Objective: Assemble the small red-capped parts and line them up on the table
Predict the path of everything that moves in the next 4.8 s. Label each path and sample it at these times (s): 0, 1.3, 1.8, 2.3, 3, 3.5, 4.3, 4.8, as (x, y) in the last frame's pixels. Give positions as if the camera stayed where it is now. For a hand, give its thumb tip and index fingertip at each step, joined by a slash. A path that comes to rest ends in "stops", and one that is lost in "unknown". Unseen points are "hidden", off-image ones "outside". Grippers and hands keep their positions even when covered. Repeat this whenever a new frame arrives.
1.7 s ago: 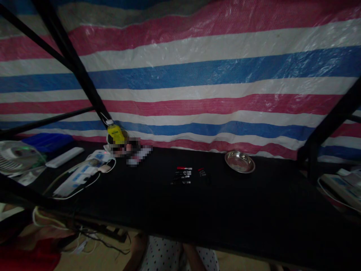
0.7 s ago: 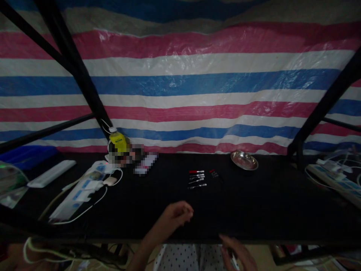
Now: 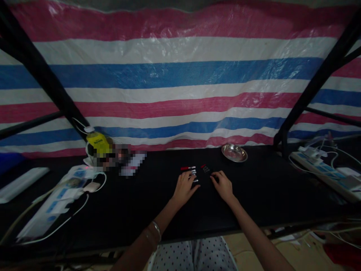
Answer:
small dark pen cap: hidden hidden hidden (208, 181) (208, 181) (208, 181) (202, 177) (199, 172)
left hand: (198, 185)/(197, 177) (203, 183)/(208, 180) (202, 182)/(203, 175) (203, 185)/(209, 184) (203, 184)/(208, 183) (202, 184)/(207, 183) (201, 182)/(204, 181) (182, 182)/(179, 178)
right hand: (212, 177)/(211, 175) (216, 176)/(214, 174) (213, 177)/(212, 176) (210, 180)/(208, 179) (212, 179)/(209, 180) (212, 180)/(210, 179) (202, 177)/(203, 173) (201, 171)/(202, 171)

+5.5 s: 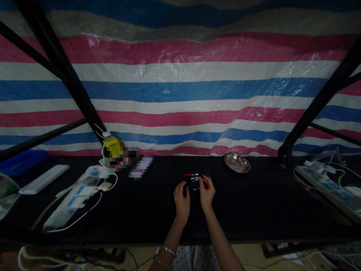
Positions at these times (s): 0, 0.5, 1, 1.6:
left hand: (186, 188)/(187, 182) (186, 187)/(185, 183) (189, 186)/(188, 182) (181, 181)/(183, 184)

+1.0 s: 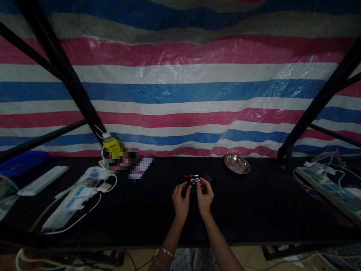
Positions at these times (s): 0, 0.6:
left hand: (188, 187)/(187, 183) (181, 182)/(183, 186)

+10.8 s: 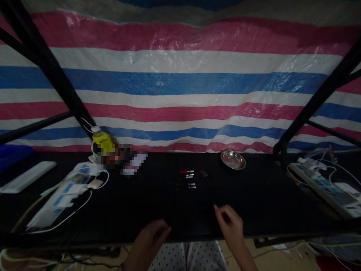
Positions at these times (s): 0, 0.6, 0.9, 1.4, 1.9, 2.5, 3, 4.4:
small dark pen cap: hidden (211, 176) (209, 176) (209, 176) (211, 177) (208, 176) (208, 177) (200, 174)
left hand: (173, 217)/(171, 226) (207, 182)/(210, 176) (206, 184)/(208, 179) (205, 182)/(208, 175) (206, 184)/(211, 179) (205, 183)/(208, 177) (204, 182)/(207, 178) (175, 181)/(172, 177)
right hand: (216, 210)/(216, 217) (213, 177)/(211, 173) (212, 178)/(209, 173) (212, 179)/(208, 174) (217, 176)/(214, 172) (209, 177)/(205, 175) (210, 177)/(210, 172) (202, 173)/(204, 173)

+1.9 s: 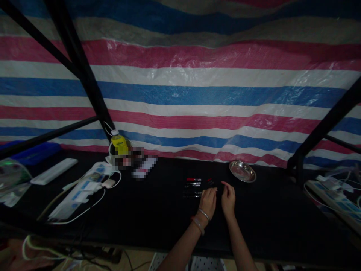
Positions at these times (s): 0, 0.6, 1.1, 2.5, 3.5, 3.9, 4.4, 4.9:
small dark pen cap: (219, 187) (216, 185) (216, 187) (208, 182) (208, 179) hidden hidden hidden
left hand: (214, 194)/(219, 189) (212, 193)/(216, 187) (212, 191)/(215, 188) (182, 188)/(180, 183) (191, 185)/(189, 184) (191, 187)/(189, 186) (188, 186)/(186, 185) (186, 180)/(183, 177)
right hand: (225, 187)/(222, 183) (217, 187)/(213, 184) (218, 186)/(218, 182) (210, 182)/(211, 182) (210, 179)/(213, 177) (202, 183)/(201, 180) (204, 181)/(204, 174) (200, 183)/(200, 181)

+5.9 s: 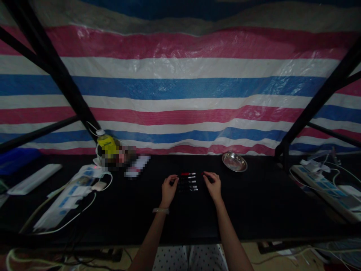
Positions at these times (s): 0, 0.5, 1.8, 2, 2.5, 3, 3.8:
small dark pen cap: hidden (208, 176) (210, 183) (208, 181) (204, 179) (201, 175) (188, 173)
left hand: (178, 179)/(178, 177) (203, 178)/(208, 178) (206, 188)/(209, 186) (206, 186)/(209, 185) (202, 184)/(205, 182) (184, 181)/(179, 175) (184, 180)/(183, 176)
right hand: (205, 177)/(204, 174) (209, 179)/(211, 173) (215, 178)/(215, 177) (210, 179)/(211, 177) (205, 181)/(205, 176) (202, 174)/(203, 172) (190, 171)/(187, 165)

